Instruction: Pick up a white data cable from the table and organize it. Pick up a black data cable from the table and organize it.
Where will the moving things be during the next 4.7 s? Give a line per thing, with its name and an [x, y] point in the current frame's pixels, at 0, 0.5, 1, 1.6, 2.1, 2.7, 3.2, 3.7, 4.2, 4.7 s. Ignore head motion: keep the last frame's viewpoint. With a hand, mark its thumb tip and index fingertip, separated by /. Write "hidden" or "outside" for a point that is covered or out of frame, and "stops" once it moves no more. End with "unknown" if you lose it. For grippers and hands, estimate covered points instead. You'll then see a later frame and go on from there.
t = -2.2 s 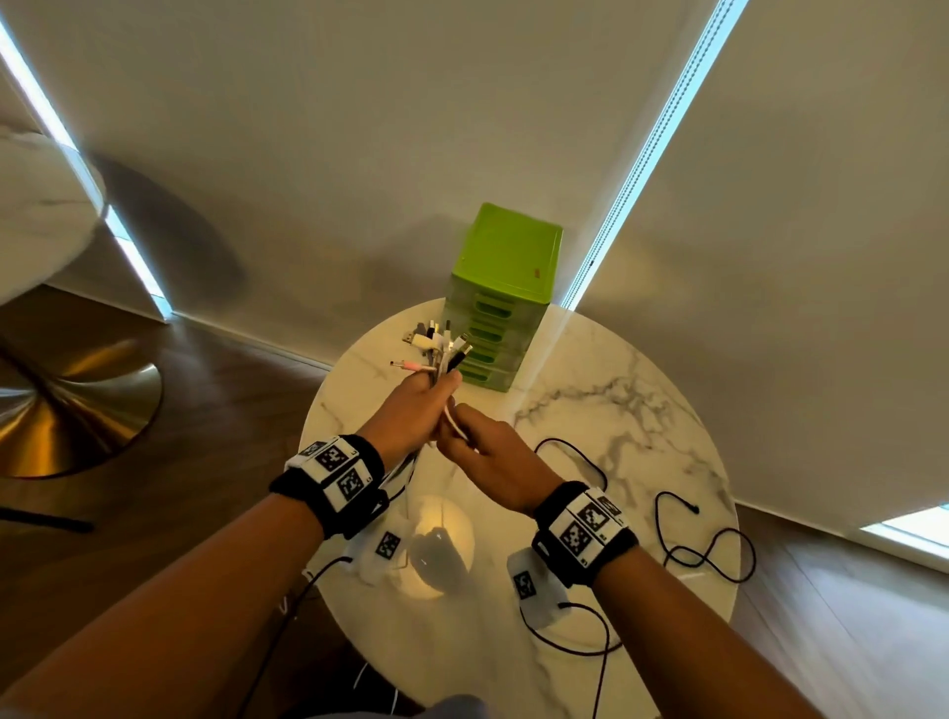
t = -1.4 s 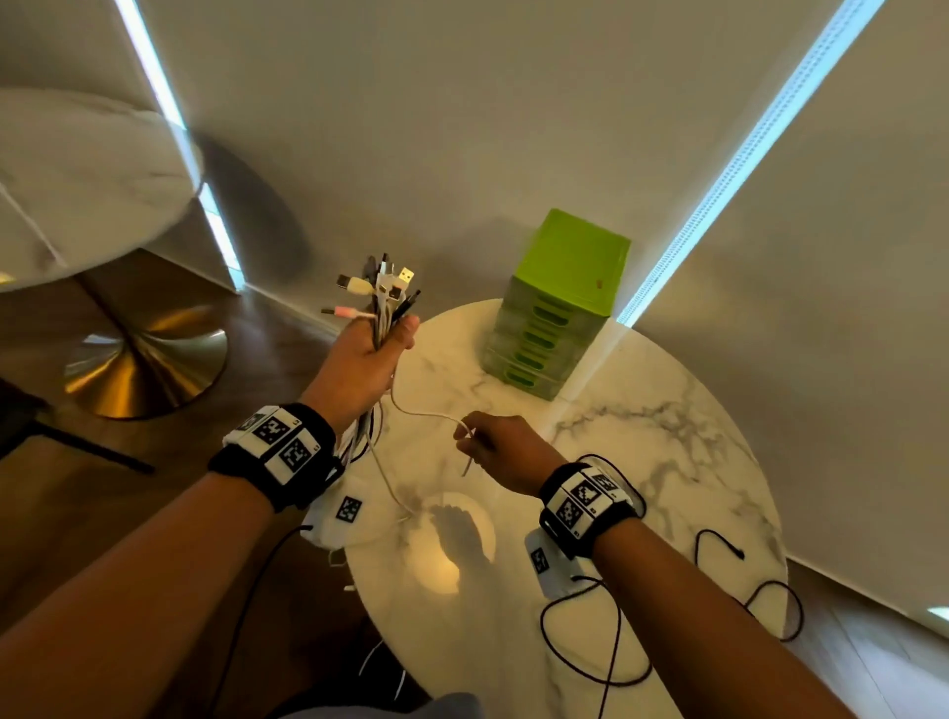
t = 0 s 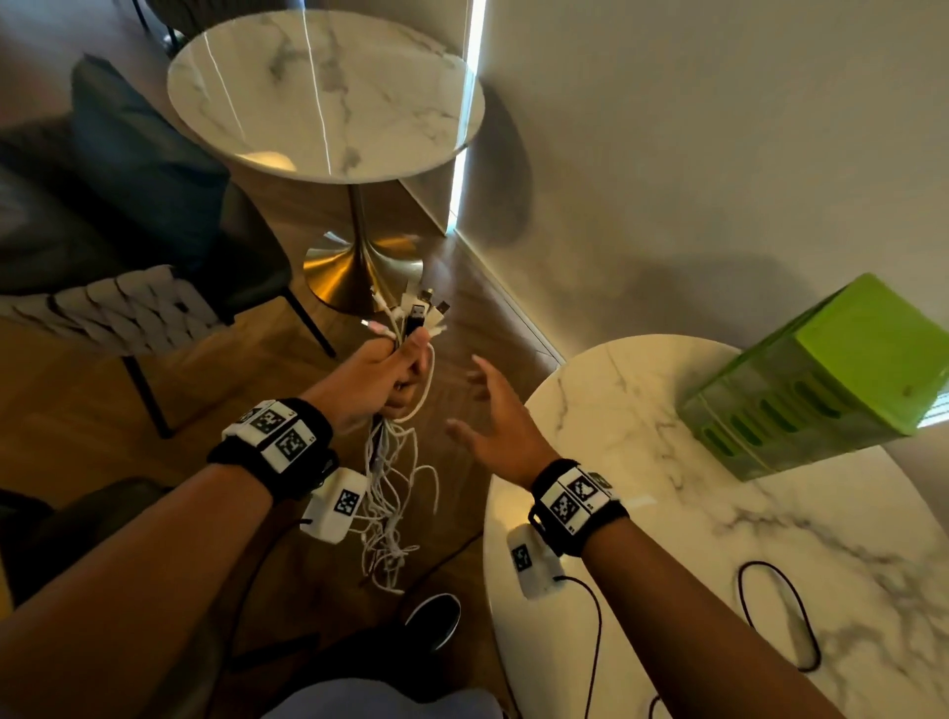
bundle of white and black data cables: [403, 338] [391, 317] [459, 350] [502, 352] [575, 349] [572, 366] [622, 444] [671, 476] [803, 591] [802, 614]
black data cable: [793, 623] [793, 623] [793, 623] [793, 623] [793, 623] [793, 623] [793, 623] [793, 623] [793, 623] outside
left hand: [424, 329]/[421, 369] [415, 298]/[413, 336] [494, 343]/[499, 357] [528, 383]/[533, 359] [460, 353]/[456, 346] [492, 418]/[501, 386] [682, 417]/[694, 462] [763, 477]/[687, 502] [809, 641]/[804, 613] [788, 660]/[808, 645]
right hand: [444, 424]/[473, 358] [467, 431]/[456, 424] [437, 392]/[423, 362] [478, 371]/[465, 379] [575, 326]/[574, 357] [546, 408]/[583, 399] [568, 496]/[604, 499] [616, 498]/[619, 494] outside outside

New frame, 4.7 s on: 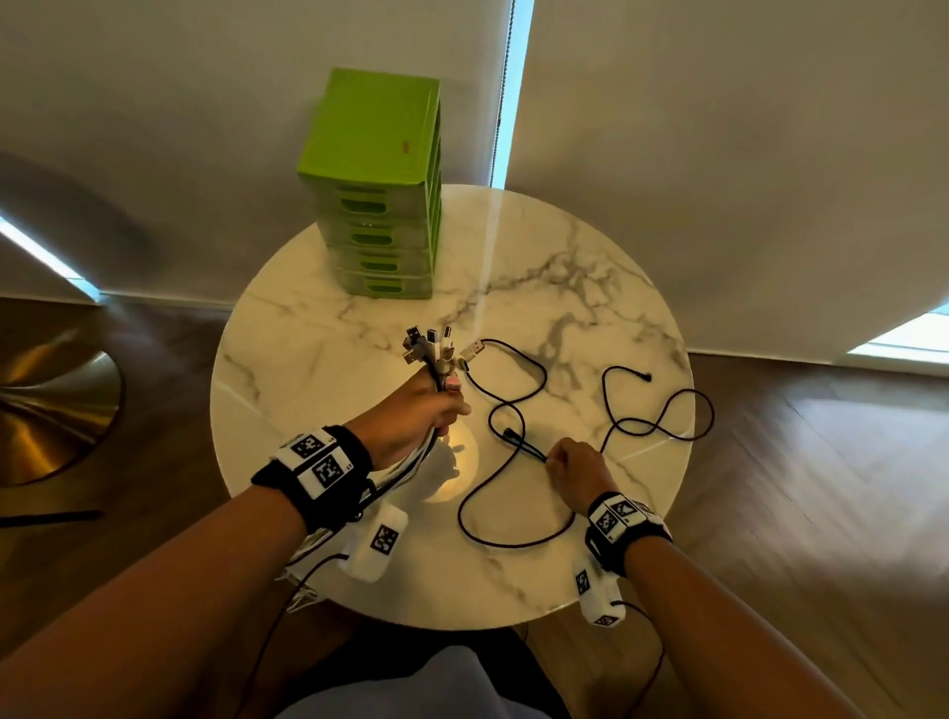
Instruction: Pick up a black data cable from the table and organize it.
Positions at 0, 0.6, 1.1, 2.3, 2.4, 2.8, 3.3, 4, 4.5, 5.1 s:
bundle of white and black data cables: [436, 374] [412, 349] [378, 341] [327, 334] [308, 325] [274, 297] [309, 317] [248, 279] [293, 301] [192, 246]
black data cable: [526, 541] [512, 427] [414, 408] [321, 421] [323, 432] [303, 424] [374, 402] [282, 372] [419, 559] [301, 395]
left hand: [460, 409]/[446, 391] [441, 344]/[431, 350] [407, 339]/[399, 347] [335, 303]/[369, 328] [311, 288]/[340, 326] [292, 271]/[300, 314] [328, 306]/[346, 319] [290, 262]/[293, 287] [325, 297]/[334, 314] [212, 227]/[232, 219]
right hand: [554, 460]/[551, 466] [493, 333]/[490, 342] [442, 372]/[433, 387] [376, 405]/[383, 447] [386, 423]/[399, 466] [418, 401]/[445, 434] [328, 362]/[331, 393] [407, 352]/[436, 382] [319, 340]/[321, 335] [443, 388]/[490, 418]

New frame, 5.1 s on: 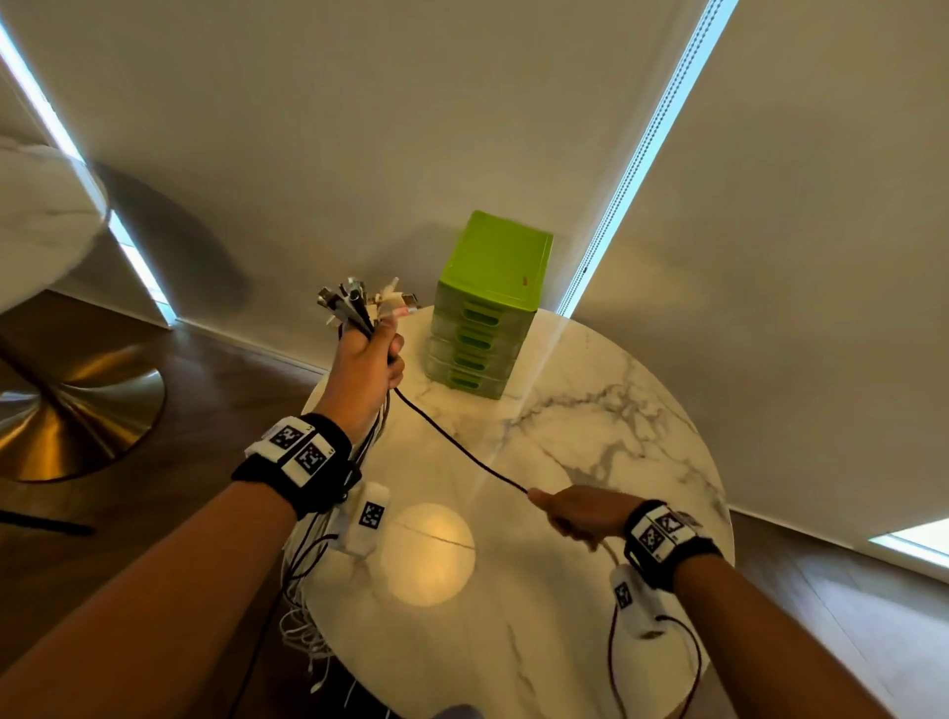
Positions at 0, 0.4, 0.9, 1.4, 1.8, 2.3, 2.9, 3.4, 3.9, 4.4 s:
bundle of white and black data cables: [368, 326] [429, 372] [372, 340] [387, 354] [369, 372] [211, 341] outside [40, 497] outside [12, 482]
black data cable: [504, 477] [460, 431] [454, 456] [509, 426] [454, 469] [361, 456] [147, 476] [158, 617] [77, 532] [123, 507]
left hand: [390, 316]/[401, 312] [467, 361]/[471, 372] [397, 334]/[408, 343] [425, 350]/[429, 352] [411, 359]/[416, 375] [246, 323]/[251, 325] [25, 410]/[31, 399] [78, 470]/[84, 460] [8, 448]/[42, 458] [12, 430]/[33, 446]
right hand: [526, 488]/[563, 526] [488, 365]/[498, 376] [463, 466]/[464, 493] [537, 434]/[550, 463] [399, 387]/[390, 398] [392, 497]/[399, 513] [207, 430]/[206, 445] [80, 575]/[92, 566] [174, 526]/[179, 447] [123, 438]/[100, 451]

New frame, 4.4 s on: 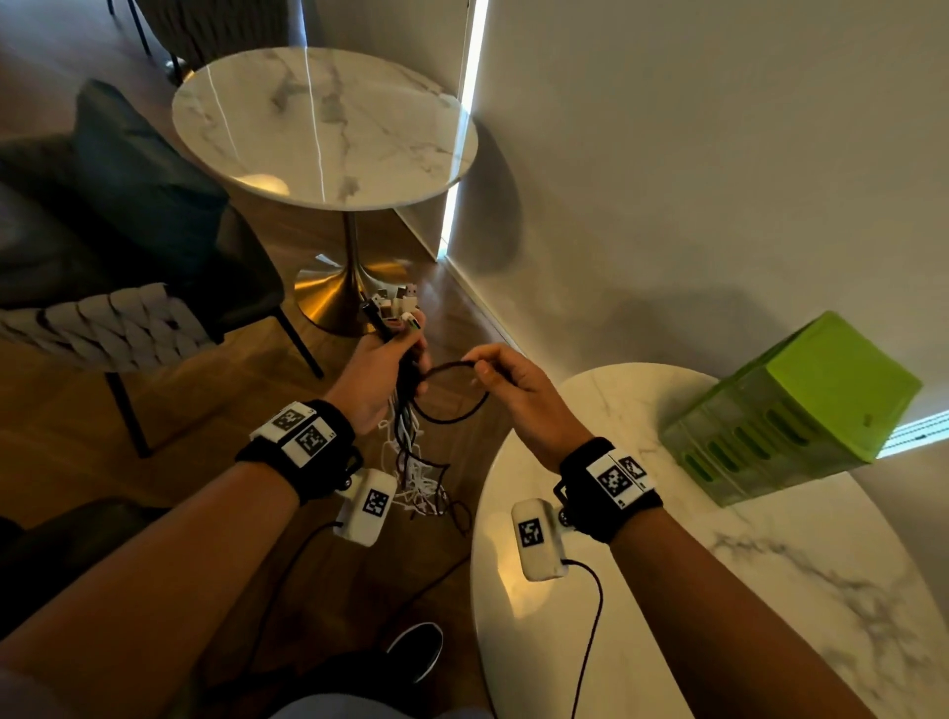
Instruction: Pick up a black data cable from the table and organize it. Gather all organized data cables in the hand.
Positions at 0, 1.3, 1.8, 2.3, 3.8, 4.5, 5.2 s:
bundle of white and black data cables: [400, 356] [430, 375] [393, 335] [471, 371] [592, 421] [702, 488] [898, 644]
black data cable: [449, 418] [432, 441] [447, 382] [452, 509] [410, 535] hidden hidden
left hand: [419, 320]/[423, 339] [462, 336]/[463, 380] [417, 295]/[429, 329] [492, 365]/[509, 369] [456, 356]/[433, 363] [531, 532]/[542, 461] [781, 695]/[745, 655]
right hand: [480, 369]/[463, 370] [497, 417]/[486, 377] [498, 378]/[483, 369] [435, 411]/[432, 382] [601, 361]/[622, 394] [700, 408]/[733, 447] [915, 559]/[924, 603]

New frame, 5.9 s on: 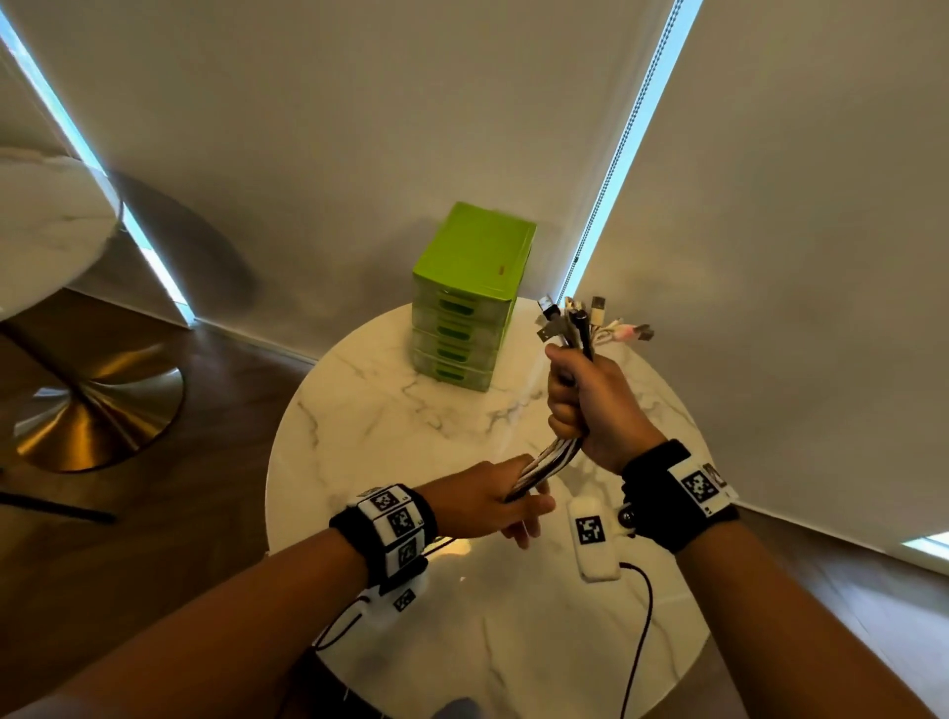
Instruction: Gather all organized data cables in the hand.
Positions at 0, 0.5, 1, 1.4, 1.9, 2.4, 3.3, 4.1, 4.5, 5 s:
bundle of white and black data cables: [571, 422] [587, 459] [506, 492] [503, 485] [547, 450] [495, 447] [520, 427] [593, 352] [595, 367] [548, 446]
left hand: [556, 496]/[544, 497] [479, 438]/[469, 470] [497, 451]/[466, 457] [483, 437]/[486, 440] [483, 448]/[473, 449] [480, 386]/[481, 382] [497, 452]/[498, 433] [499, 487]/[477, 466] [483, 462]/[479, 459] [488, 465]/[487, 463]
right hand: [550, 351]/[583, 375] [580, 382]/[612, 404] [492, 424]/[466, 445] [463, 483]/[465, 452] [522, 452]/[526, 449] [435, 460]/[459, 445] [493, 420]/[484, 434] [558, 335]/[569, 357] [556, 359]/[572, 374] [500, 436]/[512, 449]

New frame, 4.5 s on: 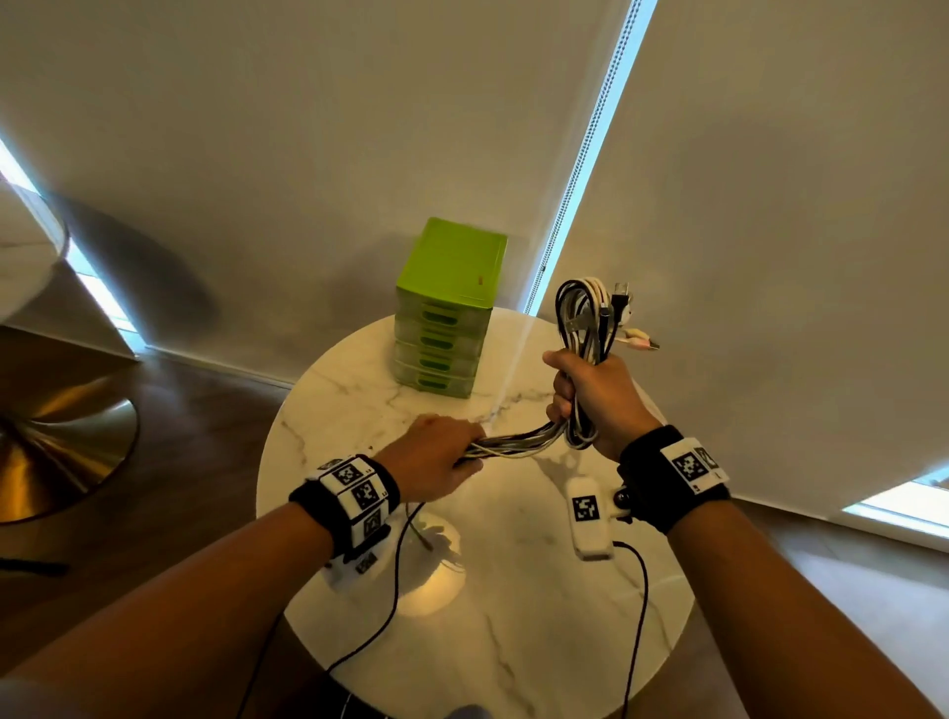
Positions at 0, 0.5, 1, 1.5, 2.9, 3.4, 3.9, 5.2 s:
bundle of white and black data cables: [583, 363] [546, 439] [542, 447] [559, 437] [533, 424] [533, 422] [535, 419] [560, 400]
left hand: [484, 461]/[479, 458] [491, 462]/[488, 461] [498, 447]/[500, 407] [500, 448]/[487, 371] [515, 381]/[514, 379] [525, 385]/[517, 380] [586, 405]/[529, 330] [507, 377]/[510, 377]
right hand: [547, 358]/[564, 370] [504, 432]/[512, 445] [520, 473]/[525, 483] [538, 452]/[538, 459] [488, 448]/[496, 401] [499, 439]/[495, 416] [493, 421]/[495, 395] [525, 409]/[513, 402]

